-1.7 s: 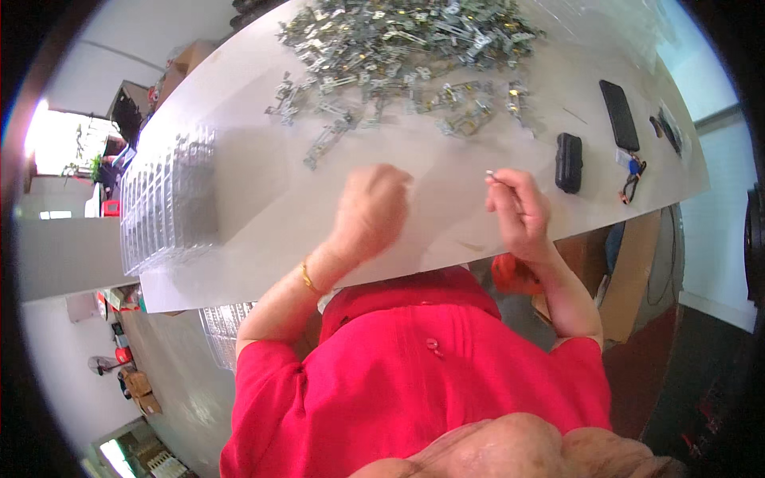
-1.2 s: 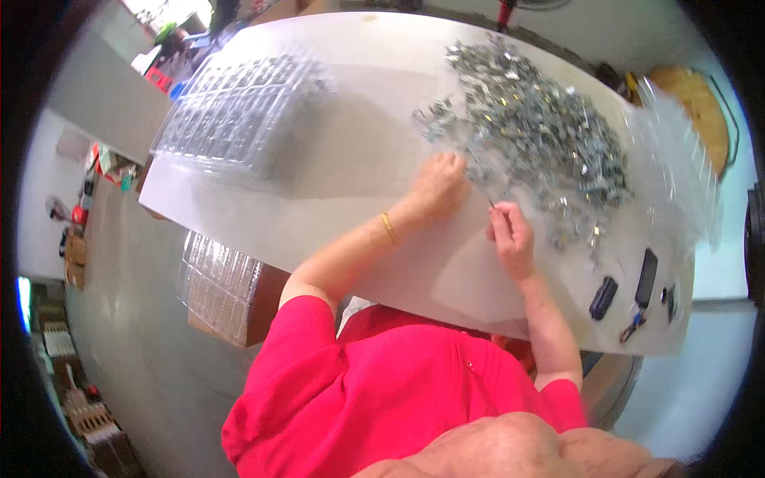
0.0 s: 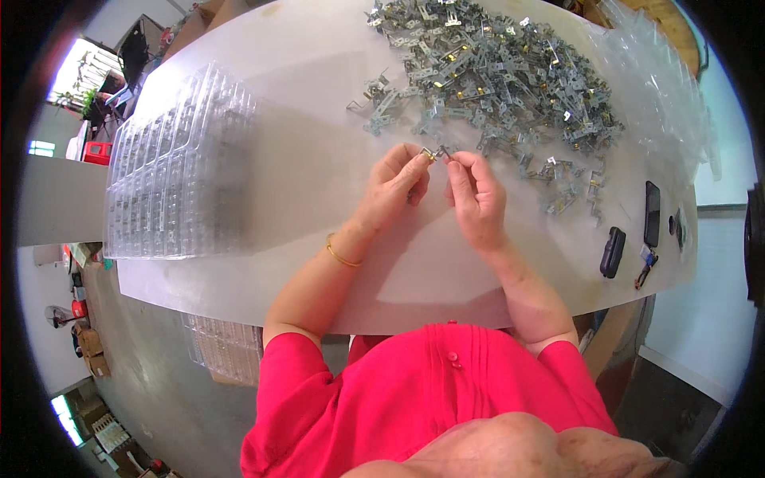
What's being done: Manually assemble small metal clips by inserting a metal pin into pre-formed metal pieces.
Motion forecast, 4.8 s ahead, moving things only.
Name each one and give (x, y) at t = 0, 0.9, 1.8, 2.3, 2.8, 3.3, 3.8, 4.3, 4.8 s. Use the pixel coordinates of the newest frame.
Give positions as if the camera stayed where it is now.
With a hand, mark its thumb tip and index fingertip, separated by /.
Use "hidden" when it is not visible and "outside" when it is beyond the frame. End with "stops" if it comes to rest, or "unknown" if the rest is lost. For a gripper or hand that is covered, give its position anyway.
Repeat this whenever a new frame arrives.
thin metal pin: (446, 152) (447, 171) (450, 167) (447, 168) (451, 174) (444, 174) (481, 154) (459, 166) (446, 171)
metal clip with brass fitting: (432, 154) (434, 176) (431, 162) (429, 162) (443, 188) (440, 177) (444, 174) (426, 176) (431, 169)
left hand: (422, 154)/(429, 164) (438, 187)/(431, 181) (421, 162)/(426, 174) (420, 166)/(420, 174) (437, 191)/(433, 196) (432, 173)/(432, 185) (417, 161)/(442, 156) (420, 168)/(438, 180) (426, 170)/(437, 188)
right hand: (452, 166)/(449, 165) (452, 178)/(454, 169) (454, 178)/(455, 177) (452, 178)/(455, 173) (460, 178)/(451, 185) (452, 190)/(456, 185) (482, 166)/(474, 164) (462, 177)/(461, 175) (452, 182)/(456, 180)

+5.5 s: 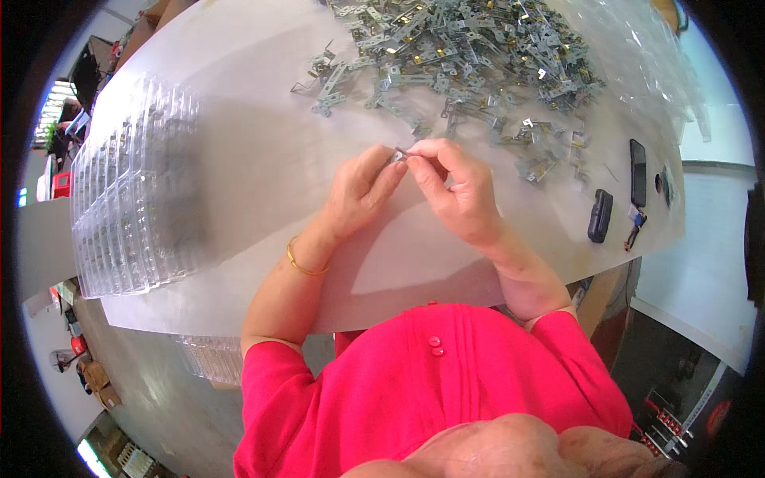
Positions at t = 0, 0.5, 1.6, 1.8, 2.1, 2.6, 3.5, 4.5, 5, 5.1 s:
thin metal pin: (403, 152) (419, 137) (404, 141) (408, 157) (418, 129) (426, 129) (410, 144) (427, 122) (455, 119) (457, 114)
metal clip with brass fitting: (397, 158) (387, 142) (413, 163) (409, 173) (410, 153) (416, 157) (400, 139) (420, 162) (437, 163) (437, 157)
left hand: (404, 164)/(399, 170) (374, 141)/(394, 164) (404, 172)/(401, 179) (416, 183)/(408, 183) (409, 177)/(405, 174) (402, 176)/(419, 152) (402, 168)/(400, 125) (407, 192)/(420, 153) (426, 179)/(428, 164) (430, 175)/(425, 162)
right hand: (414, 162)/(416, 150) (429, 150)/(430, 146) (430, 152)/(417, 145) (424, 160)/(413, 153) (437, 144)/(434, 135) (434, 142)/(430, 137) (428, 158)/(431, 154) (440, 136)/(438, 130) (459, 132)/(455, 123) (461, 126)/(458, 117)

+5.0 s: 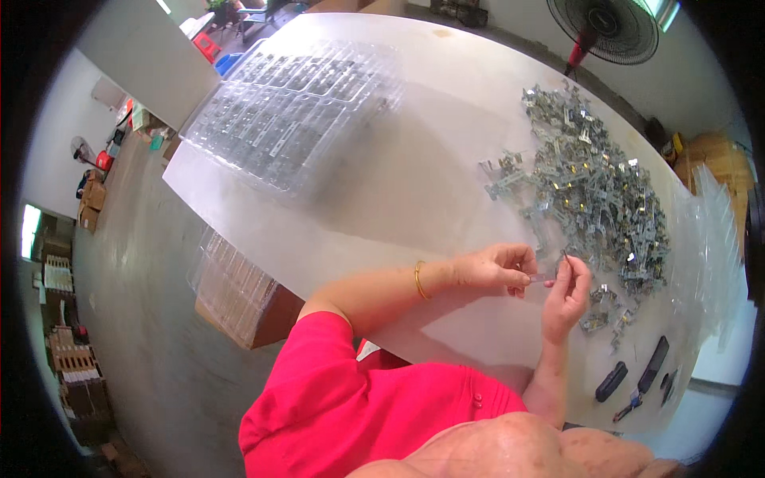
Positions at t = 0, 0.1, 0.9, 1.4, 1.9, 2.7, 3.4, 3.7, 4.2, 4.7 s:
thin metal pin: (565, 255) (568, 253) (528, 256) (511, 255) (510, 256) (507, 256) (502, 258) (503, 257) (502, 258) (524, 247)
metal clip with brass fitting: (538, 277) (539, 274) (541, 202) (305, 109) (310, 133) hidden hidden hidden hidden hidden
metal clip with brass fitting: hidden hidden hidden hidden hidden hidden hidden (506, 159) (511, 145) (495, 247)
left hand: (528, 282)/(532, 274) (529, 282)/(529, 272) (521, 220)/(519, 209) (293, 129)/(289, 126) (305, 134)/(297, 138) (314, 122)/(302, 124) (500, 162)/(497, 155) (490, 162)/(487, 157) (490, 149)/(491, 146) (474, 239)/(476, 234)
right hand: (563, 265)/(564, 258) (566, 262)/(567, 255) (531, 265)/(531, 261) (516, 263)/(517, 261) (516, 265)/(517, 262) (516, 263)/(519, 260) (508, 268)/(511, 264) (508, 267)/(513, 265) (507, 268)/(511, 264) (524, 261)/(525, 256)

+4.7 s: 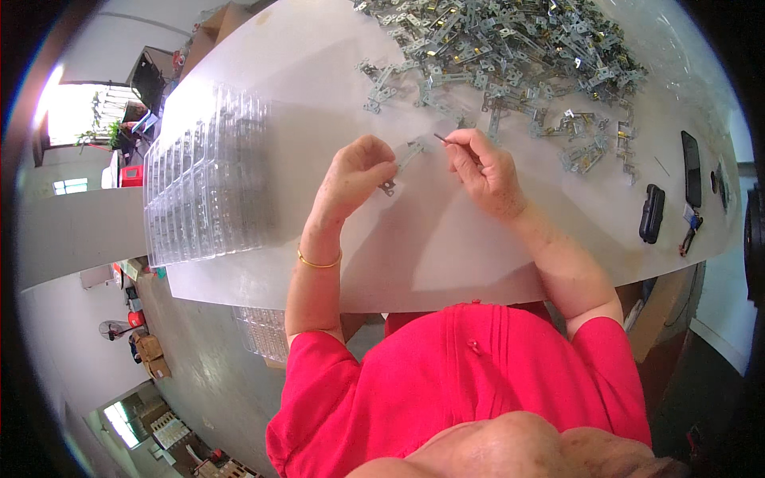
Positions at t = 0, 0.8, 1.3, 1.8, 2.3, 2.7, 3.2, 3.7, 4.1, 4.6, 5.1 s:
thin metal pin: (441, 139) (450, 137) (443, 142) (444, 148) (449, 136) (444, 142) (441, 142) (451, 139) (461, 132) (473, 122) (456, 130)
metal clip with brass fitting: (403, 164) (431, 143) (428, 142) (433, 154) (428, 141) (426, 142) (437, 148) (447, 170) (435, 154) (433, 143) (416, 146)
left hand: (391, 166)/(390, 160) (428, 138)/(432, 137) (424, 144)/(427, 141) (437, 160)/(436, 150) (415, 142)/(424, 142) (413, 140)/(422, 140) (429, 153)/(431, 143) (447, 174)/(440, 165) (423, 149)/(420, 150) (409, 144)/(428, 133) (396, 136)/(417, 131)
right hand: (450, 152)/(451, 146) (458, 147)/(457, 142) (454, 153)/(455, 145) (451, 153)/(452, 148) (456, 147)/(458, 145) (451, 152)/(453, 149) (454, 150)/(454, 143) (453, 153)/(447, 157) (449, 167)/(449, 160) (474, 136)/(466, 133) (462, 143)/(463, 140)

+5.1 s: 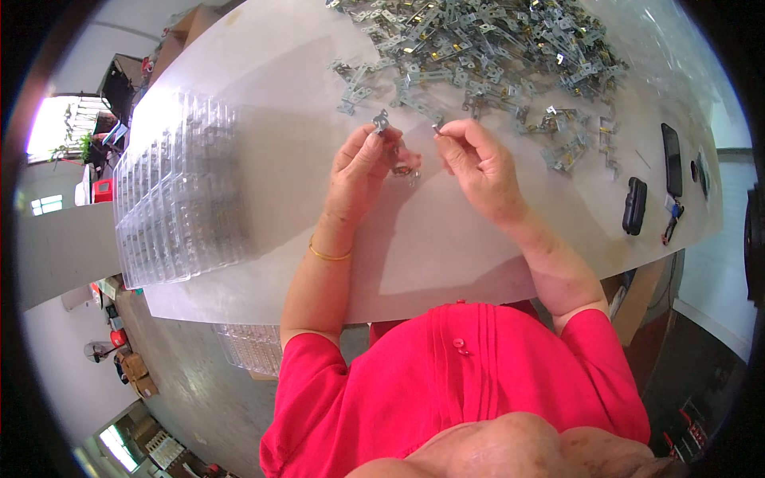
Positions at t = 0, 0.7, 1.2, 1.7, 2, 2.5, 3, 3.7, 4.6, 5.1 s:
thin metal pin: (435, 129) (421, 146) (417, 150) (447, 128) (422, 144) (420, 146) (422, 154) (437, 129) (417, 155) (421, 155)
metal clip with brass fitting: (393, 147) (407, 147) (414, 154) (412, 159) (400, 145) (411, 162) (430, 172) (431, 150) (412, 139) (415, 132)
left hand: (372, 137)/(393, 131) (396, 146)/(409, 157) (412, 156)/(416, 168) (410, 151)/(420, 167) (385, 139)/(402, 156) (404, 153)/(412, 166) (433, 179)/(429, 185) (416, 160)/(427, 148) (417, 162)/(408, 126) (416, 160)/(410, 128)
right hand: (442, 142)/(442, 139) (431, 158)/(433, 153) (428, 160)/(430, 153) (450, 141)/(453, 139) (434, 154)/(436, 152) (436, 152)/(435, 148) (431, 159)/(428, 159) (443, 138)/(440, 136) (430, 162)/(430, 156) (433, 161)/(439, 157)

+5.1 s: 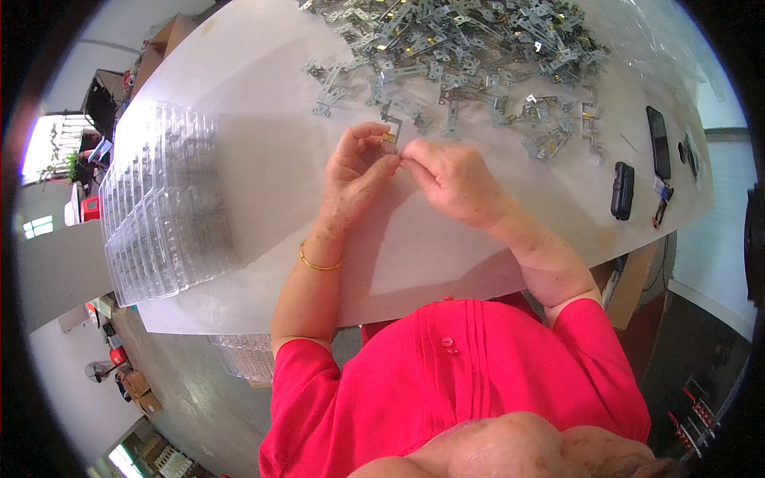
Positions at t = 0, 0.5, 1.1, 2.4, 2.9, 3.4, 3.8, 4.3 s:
thin metal pin: (398, 154) (414, 125) (429, 118) (389, 163) stops
metal clip with brass fitting: (391, 130) (408, 150) (421, 147) (145, 140) (161, 137) hidden hidden hidden
left hand: (394, 159)/(386, 127) (399, 171)/(405, 145) (418, 166)/(406, 153) (148, 144)/(146, 154) (159, 148)/(157, 153) (150, 207)/(154, 202) (166, 259)/(169, 237) (161, 259)/(160, 239)
right hand: (411, 158)/(417, 154) (426, 132)/(423, 125) (436, 128)/(430, 125) (401, 165)/(404, 163) stops

